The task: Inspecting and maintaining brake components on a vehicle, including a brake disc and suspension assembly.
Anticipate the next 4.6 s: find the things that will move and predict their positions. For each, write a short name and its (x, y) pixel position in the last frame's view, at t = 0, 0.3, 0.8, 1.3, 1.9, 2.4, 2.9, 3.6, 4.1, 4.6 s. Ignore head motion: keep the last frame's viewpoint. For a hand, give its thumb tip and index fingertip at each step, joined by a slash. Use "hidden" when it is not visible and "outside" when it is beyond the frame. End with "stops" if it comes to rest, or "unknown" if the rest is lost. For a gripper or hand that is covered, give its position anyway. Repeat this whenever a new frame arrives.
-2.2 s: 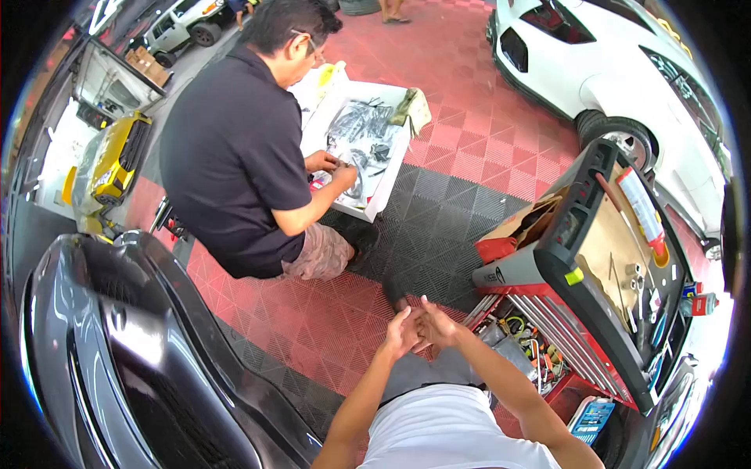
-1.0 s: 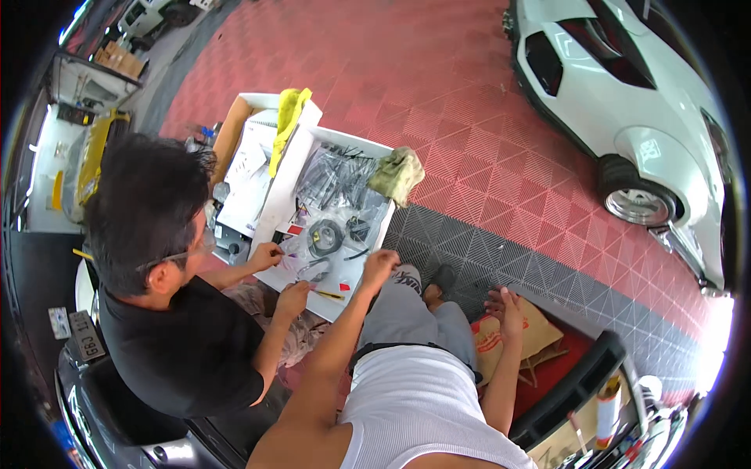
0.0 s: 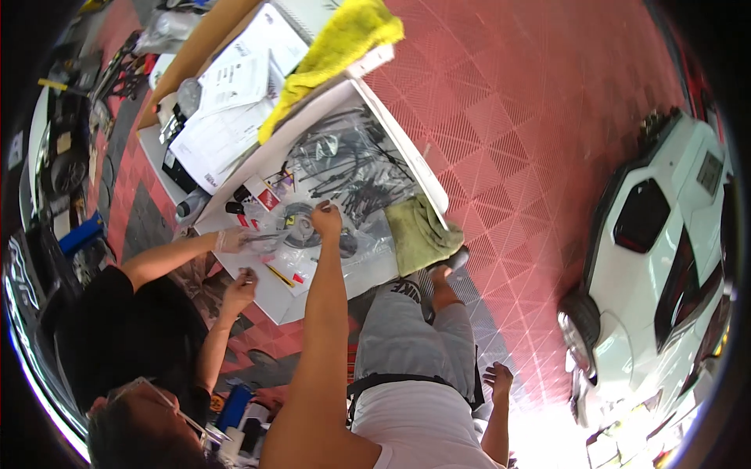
small silver-white fitting: (325, 205) (345, 219) (419, 325) (454, 424) outside outside (474, 465) (489, 449) (486, 448) (496, 450)
left hand: (333, 204)/(327, 203) (350, 214)/(352, 216) (425, 330)/(418, 315) (462, 425)/(449, 423) outside/(460, 465) outside/(474, 460) (460, 466)/(476, 452) (481, 452)/(491, 433) (479, 447)/(486, 434) (487, 449)/(498, 436)
right hand: (497, 364)/(494, 364) (531, 317)/(529, 317) (577, 177)/(576, 174) (531, 212)/(526, 204) outside outside (480, 467)/outside (495, 451)/(484, 458) (497, 449)/(484, 460) (499, 456)/(494, 462)

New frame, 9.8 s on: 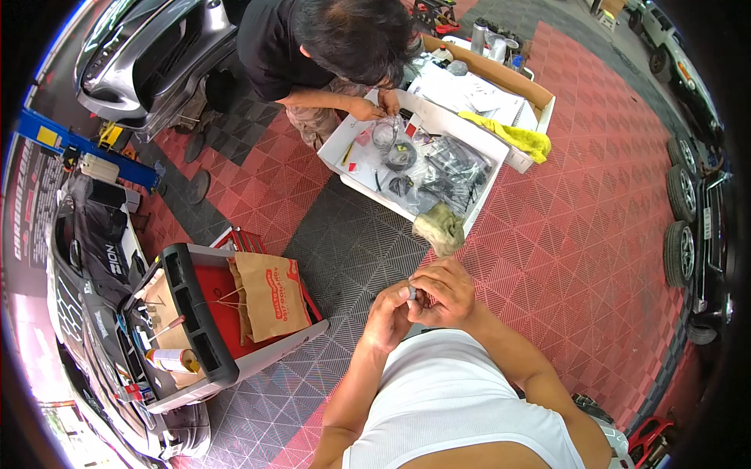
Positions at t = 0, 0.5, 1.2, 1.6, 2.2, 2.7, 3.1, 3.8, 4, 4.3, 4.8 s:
small silver-white fitting: (412, 293) (408, 289) (413, 293) (412, 293) (429, 291) (482, 245) (456, 183) hidden hidden hidden hidden
left hand: (404, 290)/(419, 292) (403, 286)/(416, 288) (404, 289)/(418, 293) (405, 290)/(415, 294) (420, 287)/(433, 291) (379, 290)/(382, 295) (392, 385)/(396, 387) (350, 306)/(349, 308) (344, 304)/(343, 303) (335, 278)/(332, 278) (353, 282)/(351, 284)
right hand: (407, 299)/(418, 280) (410, 294)/(416, 279) (407, 299)/(414, 284) (409, 301)/(418, 283) (427, 295)/(437, 281) (480, 254)/(487, 241) (457, 187)/(461, 176) (508, 308)/(506, 312) (506, 305)/(503, 308) (506, 273)/(505, 275) (482, 206)/(483, 204)

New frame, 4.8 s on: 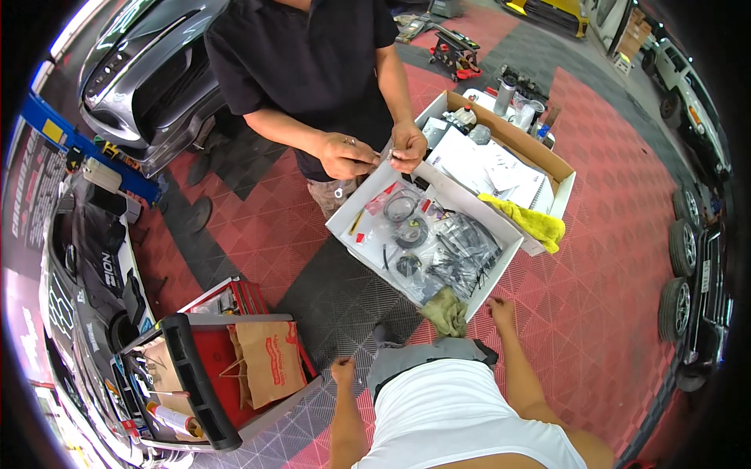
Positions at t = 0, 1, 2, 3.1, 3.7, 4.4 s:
left hand: (353, 359)/(350, 360) (349, 380)/(349, 381) (347, 381)/(348, 381) (302, 285)/(303, 287) (361, 217)/(370, 187) (519, 167)/(518, 94)
right hand: (489, 300)/(489, 297) (396, 198)/(397, 187) (453, 276)/(456, 267) (405, 276)/(408, 278) (404, 196)/(407, 196) (500, 223)/(557, 216)

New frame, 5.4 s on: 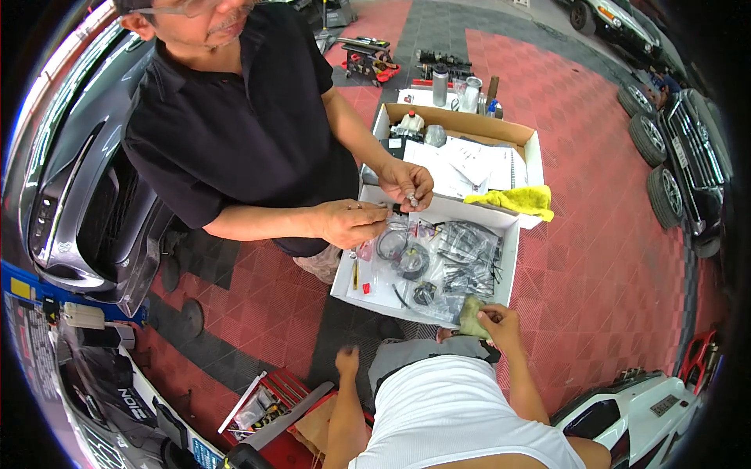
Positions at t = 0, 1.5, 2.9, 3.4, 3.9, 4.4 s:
small threaded metal connector: (412, 199) (451, 238) (411, 350) (405, 447) outside outside
left hand: (356, 347)/(352, 349) (365, 324)/(363, 322) (397, 345)/(407, 336) (404, 414)/(409, 407) (386, 468)/(390, 461) (342, 457)/(348, 450)
right hand: (480, 313)/(482, 310) (449, 253)/(451, 238) (422, 342)/(413, 335) (418, 416)/(409, 410) outside (354, 458)/(344, 453)

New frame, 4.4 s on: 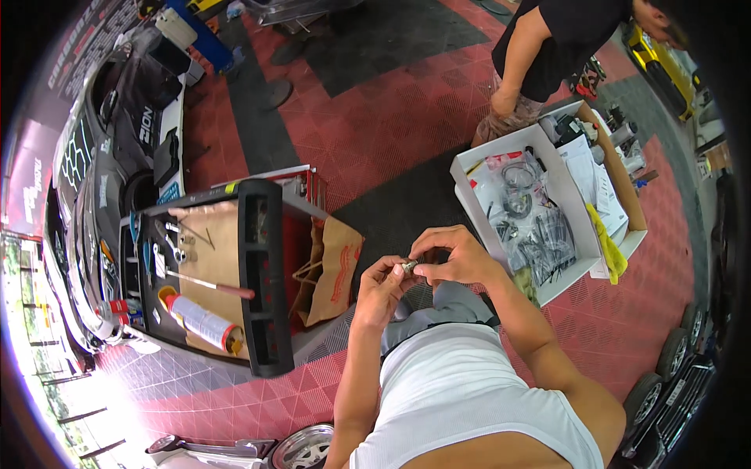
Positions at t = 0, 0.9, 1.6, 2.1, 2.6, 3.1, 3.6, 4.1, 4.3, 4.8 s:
small threaded metal connector: (408, 267) (363, 88) (265, 46) (230, 58) (200, 54) (205, 35) (218, 7) (213, 10) (212, 9) (218, 6)
left hand: (398, 265)/(407, 264) (357, 91)/(366, 93) (263, 51)/(269, 50) (230, 64)/(234, 63) (199, 56)/(202, 58) (204, 37)/(206, 38) (220, 12)/(222, 12) (212, 9)/(213, 10) (210, 9)/(212, 10) (216, 5)/(217, 7)
right hand: (420, 272)/(416, 258) (372, 82)/(369, 75) (269, 40)/(265, 38) (229, 53)/(228, 51) (199, 51)/(199, 49) (205, 32)/(206, 30) (212, 3)/outside outside outside outside

